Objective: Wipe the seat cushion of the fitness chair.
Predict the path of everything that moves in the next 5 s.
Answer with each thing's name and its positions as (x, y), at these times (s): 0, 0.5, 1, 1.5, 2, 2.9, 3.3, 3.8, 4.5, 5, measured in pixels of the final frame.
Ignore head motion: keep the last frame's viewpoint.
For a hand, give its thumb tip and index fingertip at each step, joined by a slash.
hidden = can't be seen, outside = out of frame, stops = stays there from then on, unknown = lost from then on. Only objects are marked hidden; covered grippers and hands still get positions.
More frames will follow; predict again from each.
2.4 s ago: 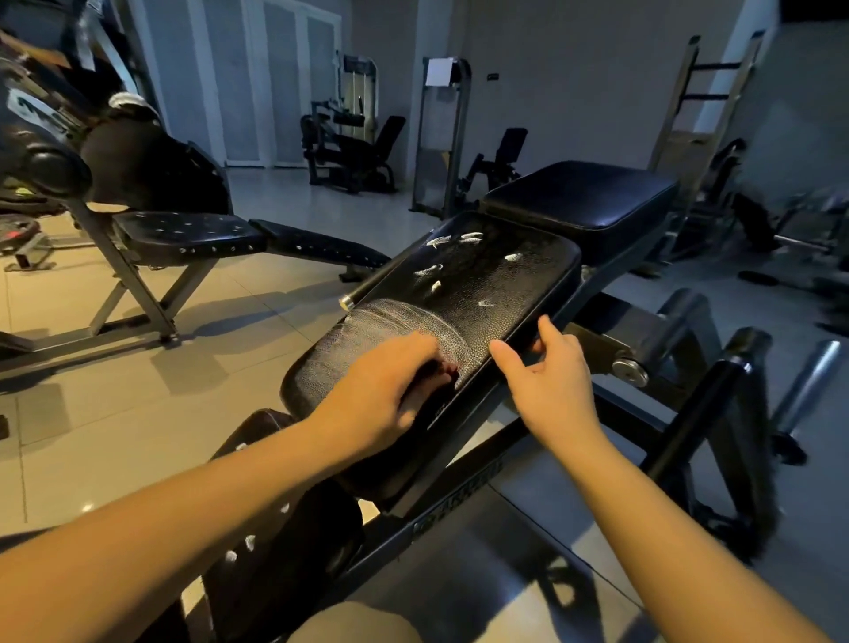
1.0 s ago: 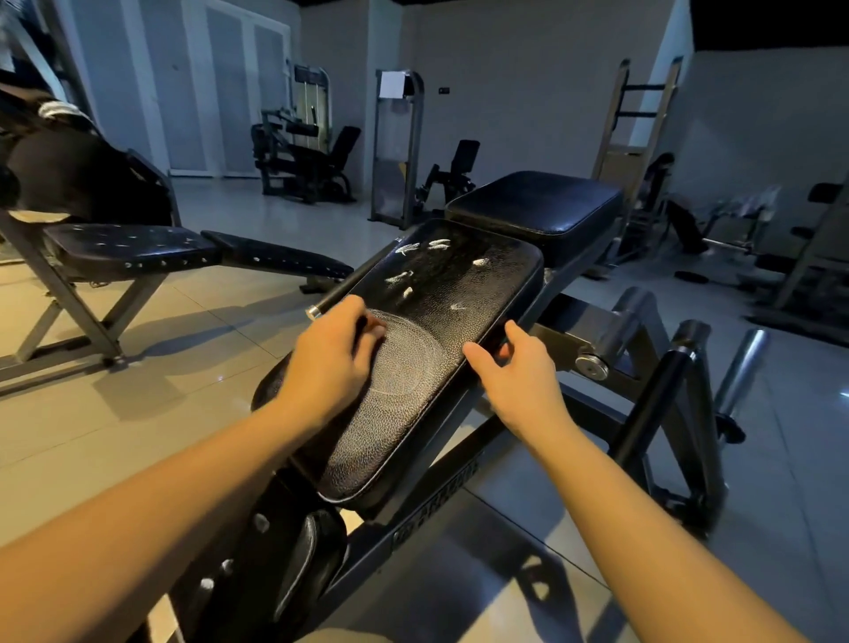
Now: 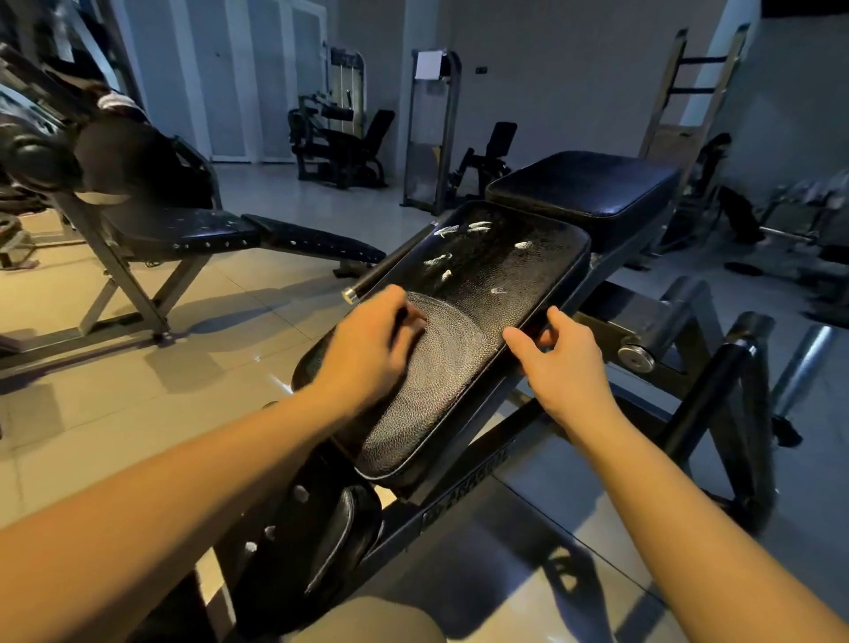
small dark red cloth: (406, 316) (412, 372) (433, 346) (487, 332) (491, 320) (385, 287) (342, 340) (351, 346) (444, 335) (403, 304)
left hand: (423, 324)/(412, 325) (415, 375)/(399, 377) (439, 353)/(427, 351) (496, 343)/(484, 340) (498, 329)/(488, 324) (395, 293)/(379, 293) (361, 341)/(341, 345) (366, 346)/(354, 349) (453, 336)/(439, 339) (413, 310)/(400, 313)
right hand: (506, 325)/(552, 299) (506, 326)/(553, 299) (505, 327)/(549, 300) (508, 327)/(552, 296) (509, 326)/(549, 303) (507, 332)/(529, 329) (511, 331)/(535, 322) (510, 329)/(548, 307) stops

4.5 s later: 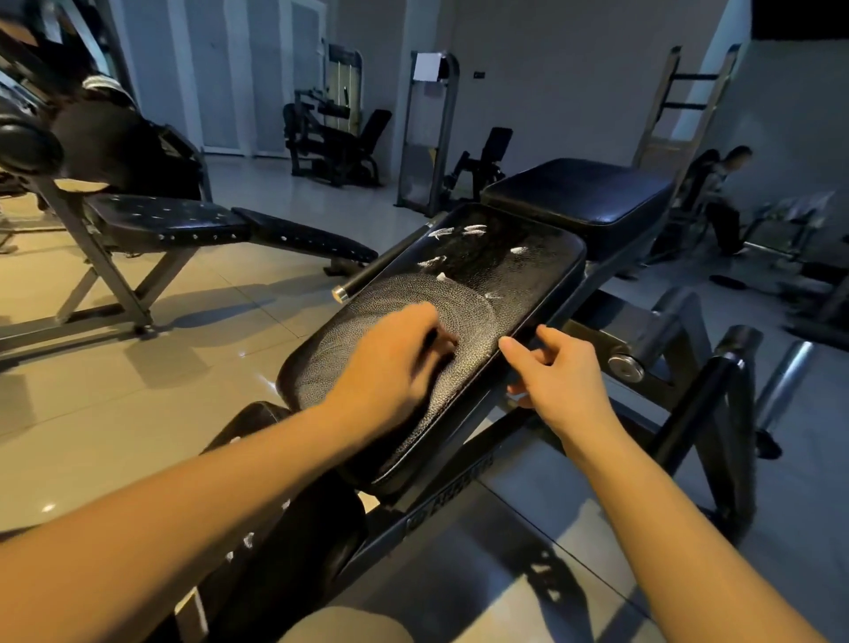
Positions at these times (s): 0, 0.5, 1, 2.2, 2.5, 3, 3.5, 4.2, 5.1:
small dark red cloth: (436, 339) (395, 306) (407, 290) (470, 304) (412, 247) (401, 250) (406, 265) (490, 313) (397, 310)
left hand: (446, 341)/(431, 343) (405, 313)/(391, 315) (416, 295)/(401, 296) (477, 307)/(464, 308) (422, 253)/(404, 253) (414, 260)/(399, 258) (421, 274)/(406, 271) (494, 318)/(480, 319) (410, 316)/(395, 318)
right hand: (505, 334)/(542, 314) (505, 336)/(544, 316) (505, 335)/(544, 314) (530, 318)/(531, 321) (538, 309)/(539, 316) (537, 294)/(546, 313) (540, 291)/(547, 310) (542, 292)/(546, 308) (532, 300)/(548, 305)

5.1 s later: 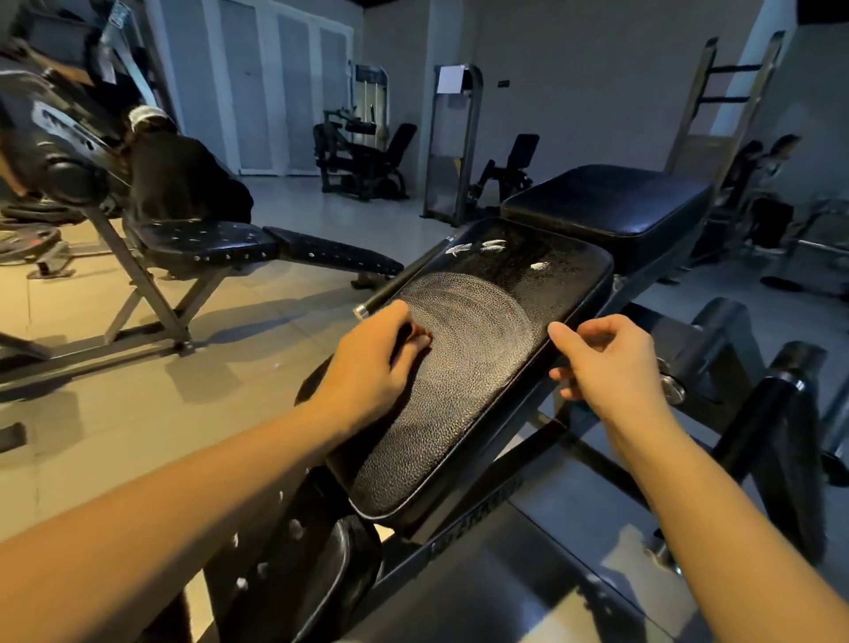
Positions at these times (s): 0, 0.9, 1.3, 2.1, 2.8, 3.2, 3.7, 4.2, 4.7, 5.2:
small dark red cloth: (411, 331) (375, 344) (337, 319) (455, 400) (383, 309) (419, 358) (475, 348) (509, 347) (518, 332) (522, 330)
left hand: (425, 338)/(409, 340) (391, 348)/(379, 350) (356, 317)/(335, 324) (464, 410)/(447, 407) (400, 316)/(381, 317) (433, 366)/(411, 365) (485, 352)/(469, 353) (518, 355)/(504, 355) (527, 339)/(506, 339) (533, 338)/(515, 338)
right hand: (554, 320)/(573, 324) (555, 320)/(573, 324) (552, 322)/(572, 323) (552, 322)/(571, 328) (548, 324)/(578, 321) (544, 324)/(616, 263) stops

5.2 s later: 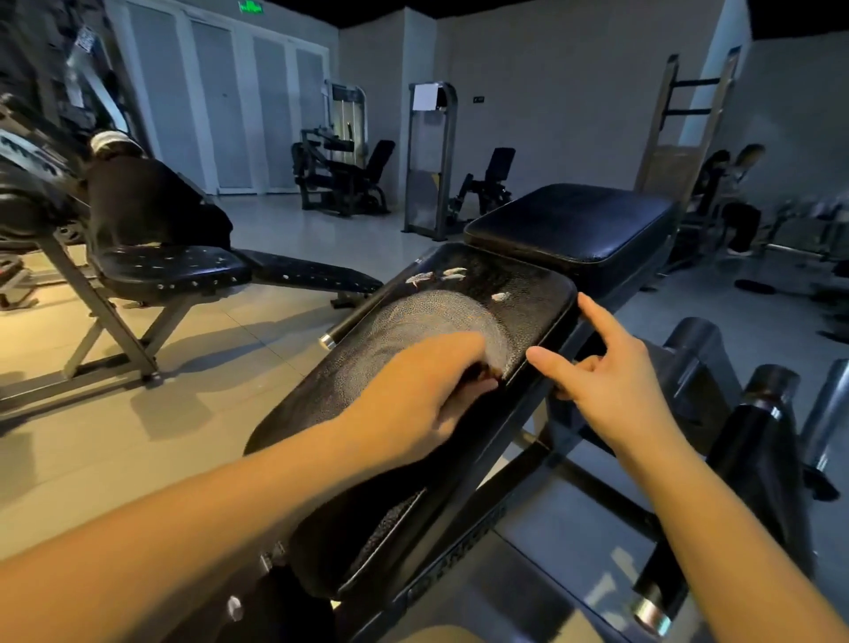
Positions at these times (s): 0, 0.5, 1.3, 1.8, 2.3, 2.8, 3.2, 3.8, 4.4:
small dark red cloth: (480, 371) (487, 316) (392, 306) (397, 308) (427, 326) (418, 304) (508, 297) (442, 242) (530, 288)
left hand: (492, 380)/(474, 379) (494, 327)/(480, 325) (407, 313)/(384, 311) (411, 319)/(396, 315) (438, 331)/(424, 330) (429, 315)/(415, 312) (518, 311)/(504, 308) (454, 251)/(437, 248) (542, 303)/(524, 296)

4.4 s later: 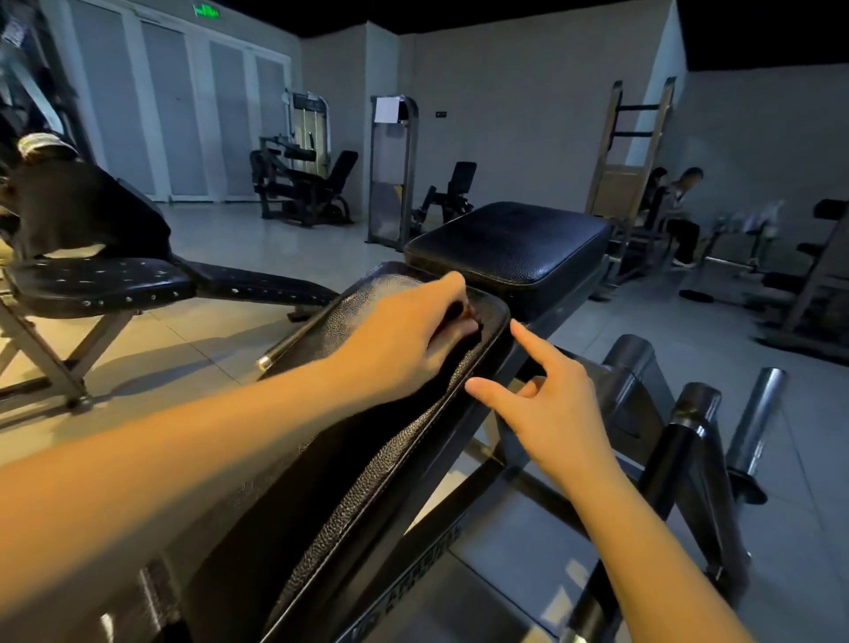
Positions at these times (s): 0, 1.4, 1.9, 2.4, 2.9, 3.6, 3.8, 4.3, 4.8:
small dark red cloth: (462, 312) (408, 279) (363, 286) (320, 299) (293, 323) (357, 391) (316, 397) (305, 399) (334, 381)
left hand: (473, 327)/(456, 320) (419, 285)/(398, 282) (378, 294)/(354, 292) (339, 304)/(314, 307) (311, 330)/(284, 331) (375, 404)/(352, 401) (333, 404)/(311, 403) (324, 409)/(301, 406) (348, 386)/(322, 382)
right hand: (470, 379)/(513, 310) (471, 379)/(514, 311) (476, 373)/(516, 312) (462, 374)/(510, 314) (454, 378)/(513, 313) (451, 375)/(514, 313) (447, 377)/(505, 310) (453, 375)/(512, 320) (461, 366)/(511, 318)

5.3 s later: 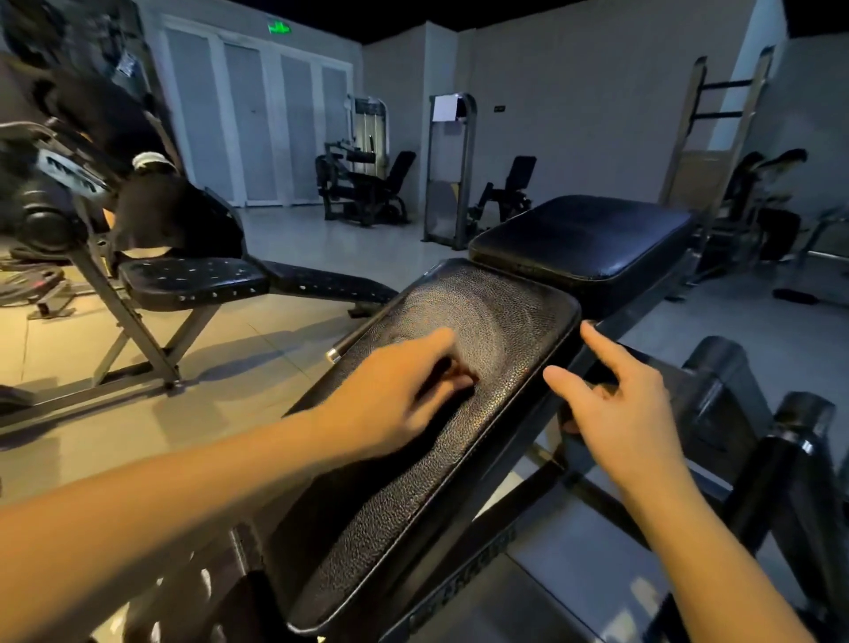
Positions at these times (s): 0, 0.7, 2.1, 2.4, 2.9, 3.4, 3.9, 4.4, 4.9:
small dark red cloth: (452, 369) (414, 277) (439, 258) (526, 323) (505, 281) (446, 288) (386, 300) (373, 306) (355, 325)
left hand: (463, 384)/(449, 375) (429, 281)/(403, 282) (450, 267)/(428, 263) (537, 333)/(522, 322) (514, 293)/(494, 286) (457, 299)/(435, 295) (400, 308)/(376, 307) (390, 313)/(368, 314) (373, 329)/(351, 331)
right hand: (552, 368)/(587, 317) (548, 374)/(584, 314) (562, 376)/(587, 315) (566, 368)/(585, 311) (567, 368)/(585, 314) (561, 375)/(585, 315) (549, 383)/(581, 313) (547, 382)/(586, 315) (518, 376)/(584, 314)

